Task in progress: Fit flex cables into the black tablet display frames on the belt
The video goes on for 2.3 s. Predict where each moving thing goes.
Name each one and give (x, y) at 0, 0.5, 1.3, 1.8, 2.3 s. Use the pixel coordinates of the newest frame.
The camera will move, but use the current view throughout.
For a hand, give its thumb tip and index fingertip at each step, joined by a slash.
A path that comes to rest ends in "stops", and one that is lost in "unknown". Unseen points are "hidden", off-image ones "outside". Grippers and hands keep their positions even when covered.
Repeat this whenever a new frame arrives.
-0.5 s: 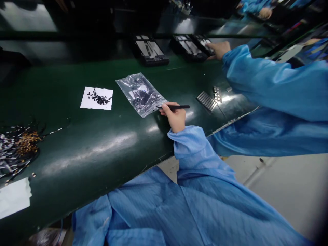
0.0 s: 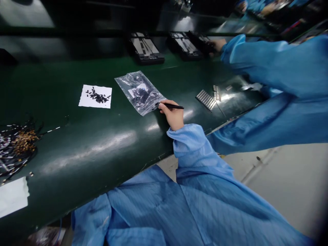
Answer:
black tweezers: (171, 106) (151, 120) (102, 148) stops
black L-shaped flex cable: hidden hidden (72, 164) (72, 161) (75, 159)
right hand: (158, 104)/(160, 103) (141, 120)/(141, 120) (89, 153)/(95, 151) (91, 152)/(95, 150) (93, 148)/(96, 148)

